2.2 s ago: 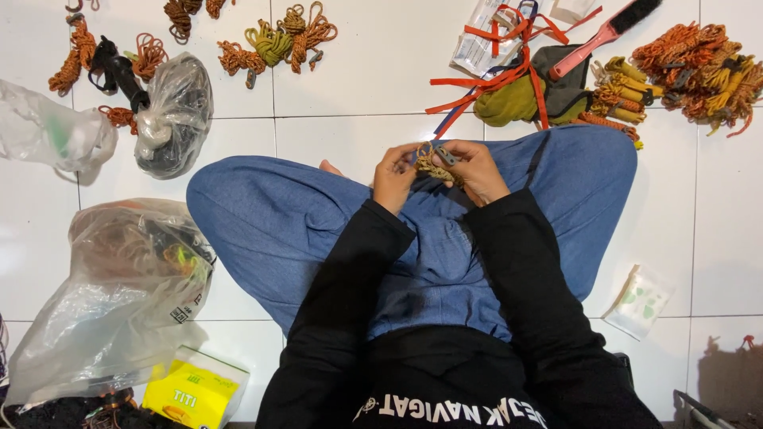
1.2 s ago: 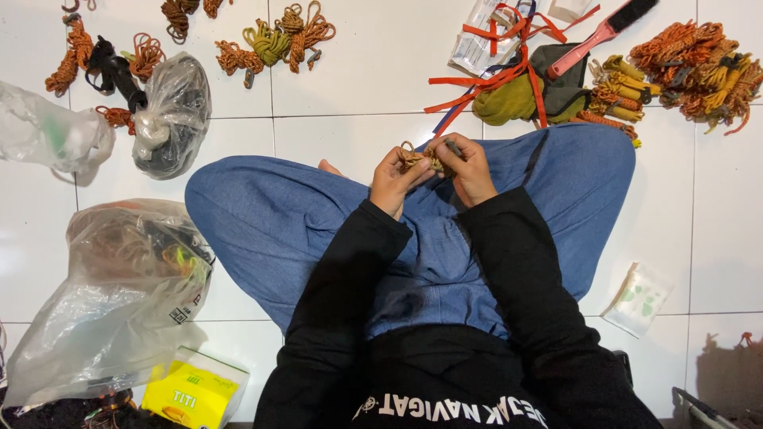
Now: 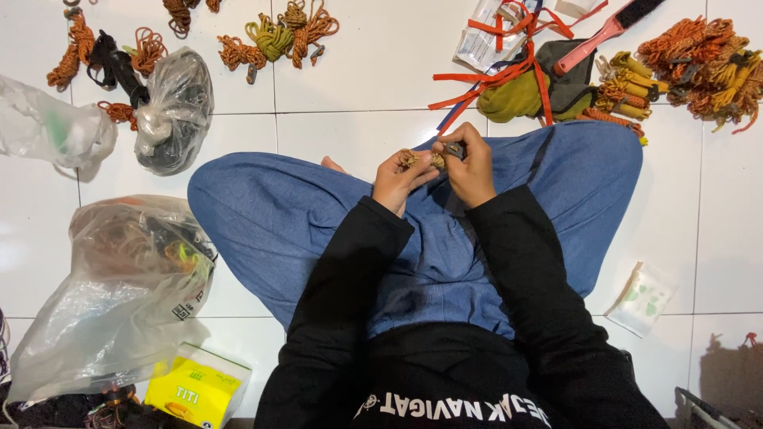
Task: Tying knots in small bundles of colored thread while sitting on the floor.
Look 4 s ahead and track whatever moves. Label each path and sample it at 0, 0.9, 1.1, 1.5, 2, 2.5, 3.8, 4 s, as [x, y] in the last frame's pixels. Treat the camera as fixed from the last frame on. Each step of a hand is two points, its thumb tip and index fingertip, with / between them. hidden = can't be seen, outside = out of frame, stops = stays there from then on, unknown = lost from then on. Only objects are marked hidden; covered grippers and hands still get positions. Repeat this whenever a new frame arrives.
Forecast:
tan cord bundle with metal tensioner: [432, 161] [414, 170] [410, 169] [412, 168] [430, 155] [432, 144] stops
left hand: [430, 157]/[427, 159] [429, 170]/[425, 167] [428, 168]/[425, 166] [428, 168]/[425, 162] [415, 154]/[412, 154] [420, 153]/[415, 147] [415, 158]/[416, 157] [421, 157]/[422, 153]
right hand: [435, 142]/[441, 141] [424, 158]/[437, 147] [427, 159]/[435, 155] [426, 157]/[434, 137] [432, 158]/[437, 146] [423, 156]/[426, 148] [424, 160]/[433, 161] [428, 153]/[435, 156]

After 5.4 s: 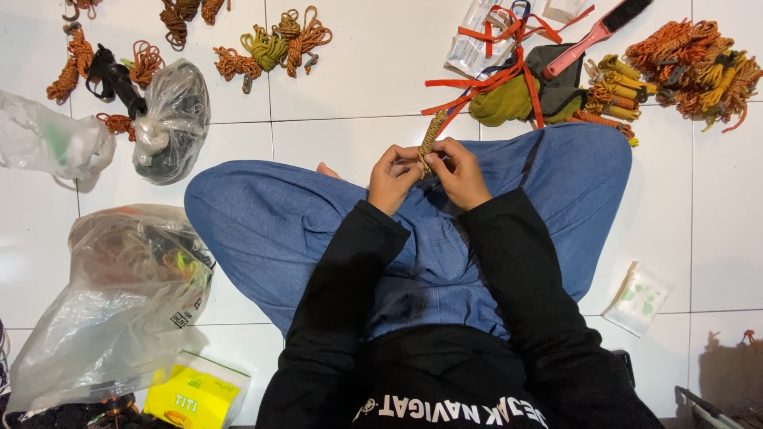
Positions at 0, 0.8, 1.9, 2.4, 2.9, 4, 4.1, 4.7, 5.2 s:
tan cord bundle with metal tensioner: [429, 141] [420, 143] [419, 145] [422, 145] [425, 144] [419, 155] [422, 153] [427, 148] [437, 147]

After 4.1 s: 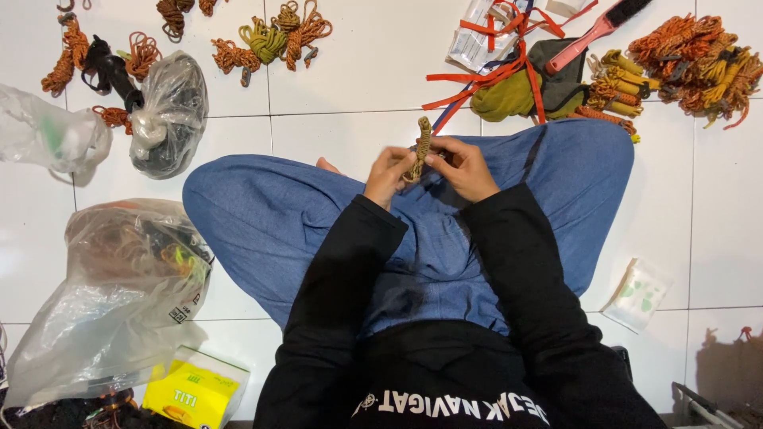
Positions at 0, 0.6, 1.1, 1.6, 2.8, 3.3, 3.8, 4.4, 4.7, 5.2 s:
tan cord bundle with metal tensioner: [421, 150] [426, 145] [436, 144] [431, 156] [438, 144] [436, 148] [423, 156] [423, 156] [430, 161] [433, 156]
left hand: [415, 153]/[413, 155] [424, 164]/[420, 148] [427, 159]/[426, 149] [408, 148]/[403, 150] [433, 166]/[426, 169] [412, 157]/[407, 162] [404, 149]/[400, 157] [407, 144]/[395, 152] [423, 159]/[415, 157] [416, 151]/[414, 153]
right hand: [422, 157]/[420, 142] [423, 160]/[430, 142] [430, 153]/[433, 144] [426, 162]/[428, 147] [425, 148]/[437, 147] [428, 152]/[433, 149] [420, 166]/[421, 157] [419, 166]/[420, 168] [426, 171]/[427, 175] [430, 164]/[428, 159]

